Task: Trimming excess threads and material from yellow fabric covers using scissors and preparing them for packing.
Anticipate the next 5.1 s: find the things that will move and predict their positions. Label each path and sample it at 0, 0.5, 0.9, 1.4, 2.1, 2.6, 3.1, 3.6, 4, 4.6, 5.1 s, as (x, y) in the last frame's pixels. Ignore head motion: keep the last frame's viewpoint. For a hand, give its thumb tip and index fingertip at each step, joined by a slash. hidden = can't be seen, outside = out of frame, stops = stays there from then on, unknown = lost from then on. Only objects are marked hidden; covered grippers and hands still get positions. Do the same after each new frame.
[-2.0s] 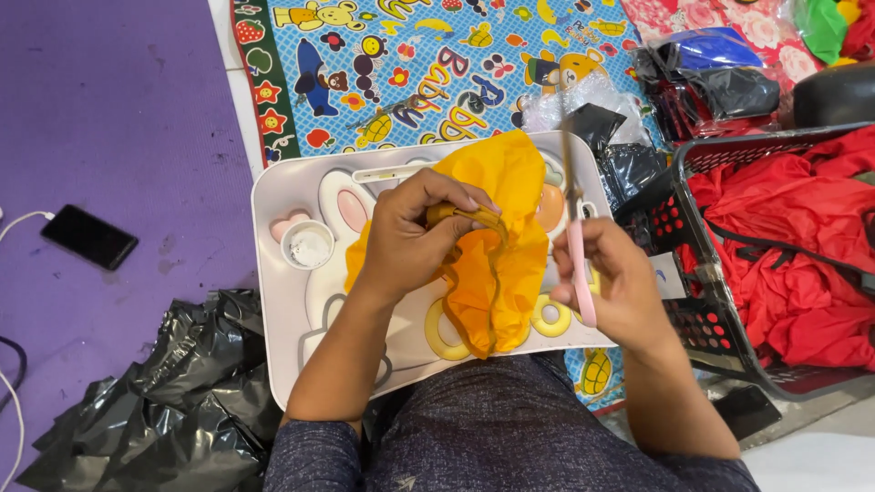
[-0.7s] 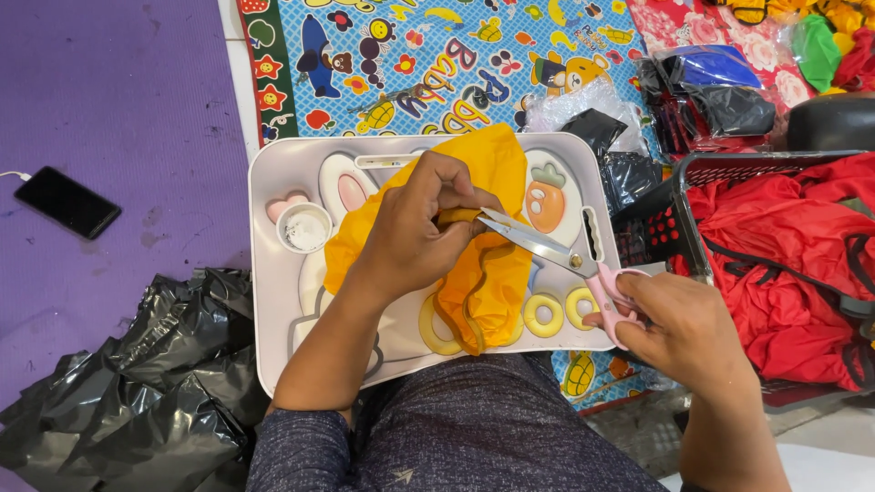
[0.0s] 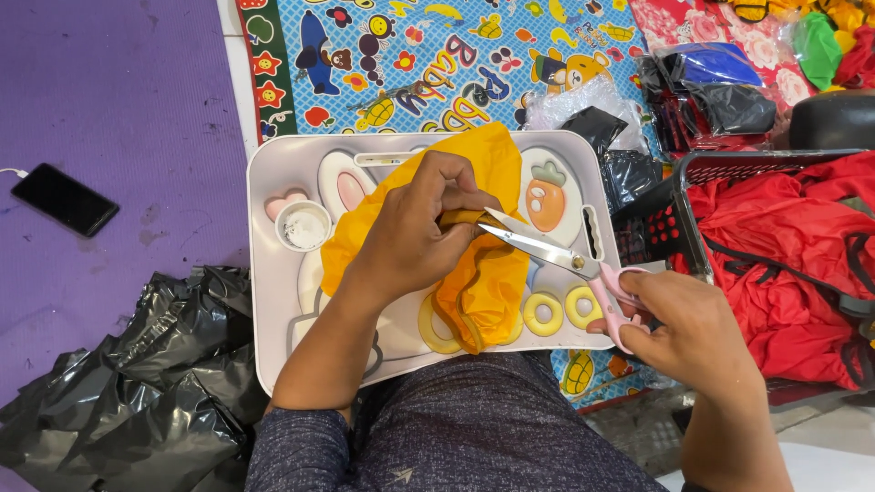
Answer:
yellow fabric cover: (470, 228) (471, 227) (471, 226) (473, 227) (473, 227) (479, 229) (506, 235) (512, 232) (493, 217) (500, 205) (482, 219)
pink-handled scissors: (578, 262) (580, 260) (588, 262) (566, 260) (620, 243) (590, 184) (586, 141) (583, 134) (559, 189) (544, 206) (547, 206)
left hand: (465, 225)/(461, 187) (469, 228)/(463, 188) (474, 231)/(469, 184) (463, 241)/(472, 181) (478, 238)/(474, 176) (495, 220)/(508, 218) (474, 200)/(503, 197) (486, 214)/(512, 205) (441, 176)/(460, 168) (449, 217)/(455, 187) (473, 248)/(477, 229)
right hand: (605, 327)/(623, 294) (610, 318)/(625, 293) (621, 327)/(629, 286) (599, 320)/(614, 287) (603, 317)/(625, 277) (522, 267)/(561, 223) (552, 218)/(562, 197) (552, 196)/(566, 182) (560, 236)/(569, 221) (565, 250)/(581, 240) (507, 225)/(516, 222)

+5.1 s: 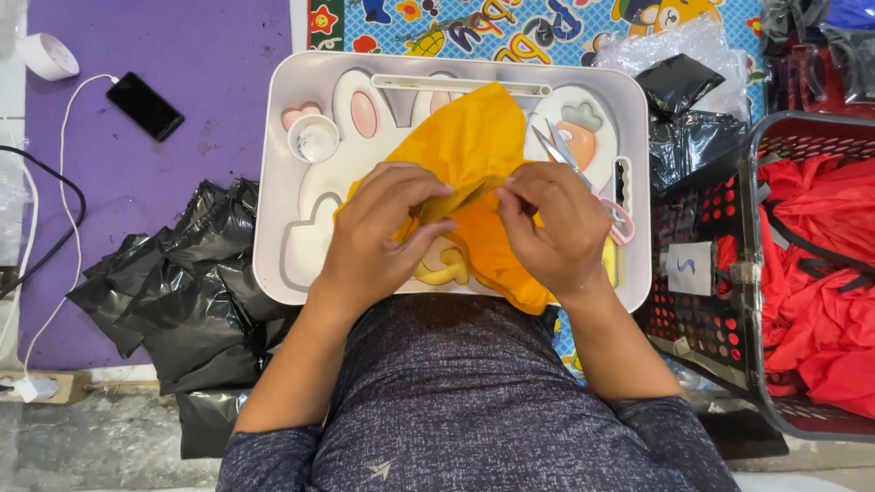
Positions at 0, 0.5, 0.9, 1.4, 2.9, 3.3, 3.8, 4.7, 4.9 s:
yellow fabric cover: (468, 178) (433, 178) (408, 148) (386, 151) (413, 183) (417, 180) (414, 183) (454, 183) (455, 182)
left hand: (451, 209)/(452, 189) (454, 240)/(458, 225) (420, 189)/(392, 151) (389, 178)/(368, 166) (434, 195)/(415, 200) (418, 189)/(405, 193) (342, 184)/(348, 205) (457, 210)/(457, 194) (454, 209)/(455, 195)
right hand: (498, 189)/(508, 187) (499, 190)/(509, 203) (471, 205)/(469, 201) (468, 208)/(478, 199) (472, 196)/(470, 195) (442, 211)/(449, 201) (496, 195)/(495, 198) (483, 204)/(494, 216) (476, 211)/(492, 219)

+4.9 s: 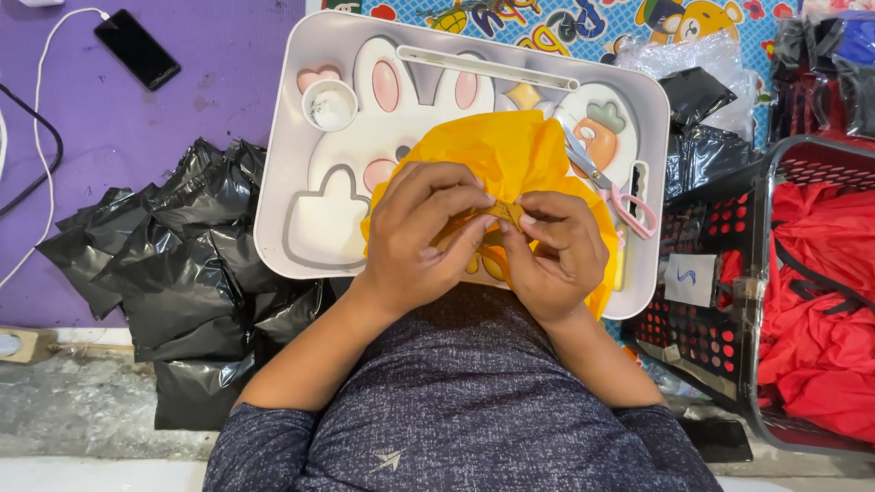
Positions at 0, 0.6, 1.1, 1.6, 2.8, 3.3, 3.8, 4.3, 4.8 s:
yellow fabric cover: (492, 178) (489, 178) (501, 205) (490, 197) (485, 186) (497, 178) (467, 170) (449, 164) (451, 159)
left hand: (490, 205)/(495, 192) (479, 202)/(492, 208) (490, 195)/(499, 196) (451, 178)/(457, 186) (363, 219)/(340, 129) (473, 205)/(481, 223) (404, 178)/(417, 186) (385, 174)/(389, 184) (378, 172)/(379, 181)
right hand: (508, 210)/(523, 219) (507, 215)/(523, 217) (540, 199)/(529, 209) (563, 182)/(556, 194) (555, 190)/(568, 196) (512, 210)/(526, 230) (508, 210)/(514, 223) (498, 220)/(508, 229) (545, 194)/(541, 200)

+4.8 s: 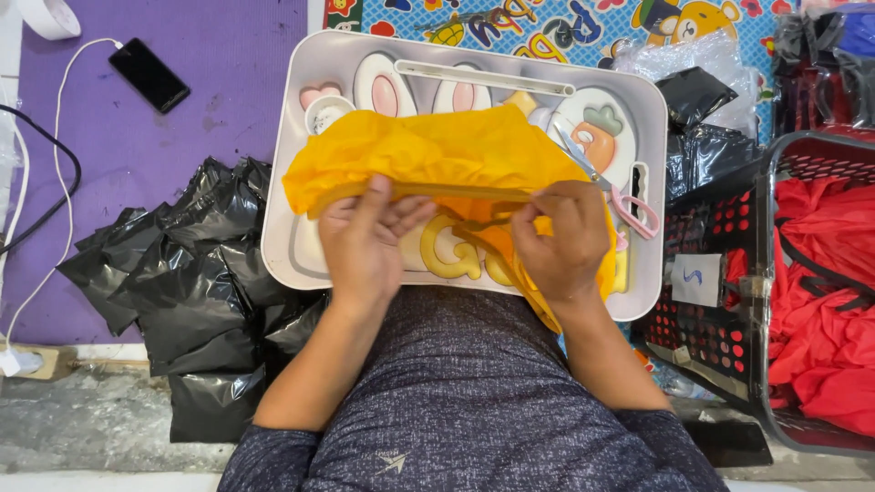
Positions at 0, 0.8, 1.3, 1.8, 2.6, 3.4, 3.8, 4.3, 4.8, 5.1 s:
yellow fabric cover: (444, 164) (465, 171) (437, 147) (429, 139) (445, 159) (457, 152) (443, 136) (469, 154) stops
left hand: (373, 180)/(375, 188) (438, 182)/(425, 171) (304, 79)/(295, 58) (462, 167)/(451, 159) (378, 147)/(377, 150) (398, 128)/(396, 130) (442, 153)/(438, 149) (440, 174)/(437, 171) (455, 198)/(445, 173) (464, 195)/(457, 182)
right hand: (540, 195)/(535, 202) (487, 201)/(491, 203) (591, 180)/(599, 184) (497, 207)/(525, 194) (580, 212)/(578, 211) (573, 204)/(568, 213) (537, 226)/(553, 219) (566, 210)/(561, 217) (505, 211)/(520, 197) (486, 179)/(484, 176)

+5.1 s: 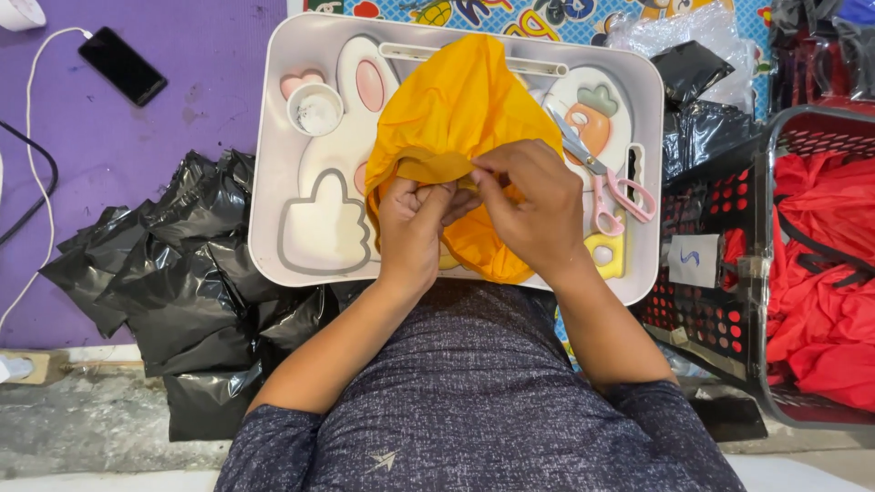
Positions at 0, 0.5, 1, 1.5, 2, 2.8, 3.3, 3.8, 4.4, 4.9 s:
yellow fabric cover: (462, 139) (457, 143) (458, 149) (459, 155) (466, 159) (459, 173) (459, 174) (463, 174) (470, 176) (468, 169)
left hand: (454, 184)/(446, 170) (439, 179)/(442, 171) (456, 189)/(449, 170) (454, 187)/(442, 181) (451, 188)/(452, 161) (479, 207)/(469, 192) (462, 201)/(463, 207) (459, 200)/(463, 208) (462, 198)/(466, 214) (457, 197)/(466, 220)
right hand: (477, 167)/(474, 165) (493, 162)/(496, 162) (496, 166)/(487, 157) (500, 189)/(461, 156) (476, 199)/(467, 170) (484, 204)/(495, 196) (483, 207)/(483, 207) (497, 195)/(494, 201) (599, 180)/(587, 168) (512, 214)/(504, 217)

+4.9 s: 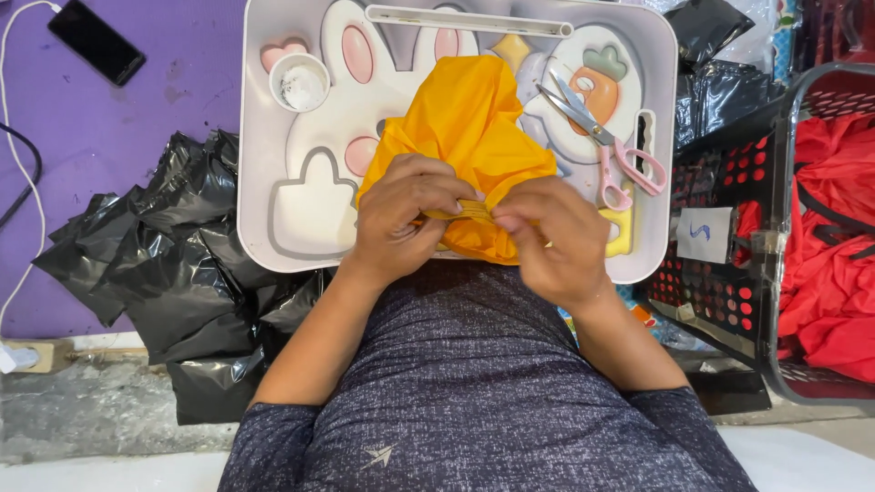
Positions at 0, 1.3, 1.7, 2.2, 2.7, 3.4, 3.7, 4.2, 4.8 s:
yellow fabric cover: (462, 157) (449, 171) (447, 171) (444, 165) (441, 163) (425, 163) (409, 158) (416, 157) (417, 160)
pink-handled scissors: (602, 134) (603, 154) (618, 207) (536, 239) (534, 237) (567, 233) (551, 249) (555, 244) (557, 241)
left hand: (451, 187)/(460, 212) (458, 200)/(445, 201) (455, 205)/(442, 210) (440, 202)/(422, 206) (444, 201)/(420, 205) (434, 197)/(412, 204) (435, 199)/(424, 214) (434, 226)/(421, 233) (436, 235)/(449, 217)
right hand: (510, 206)/(502, 209) (608, 212)/(629, 195) (585, 286)/(606, 229) (544, 287)/(560, 254) (553, 276)/(563, 253) (578, 276)/(594, 252) (578, 286)/(586, 263) (581, 291)/(595, 264) (586, 273)/(599, 254)

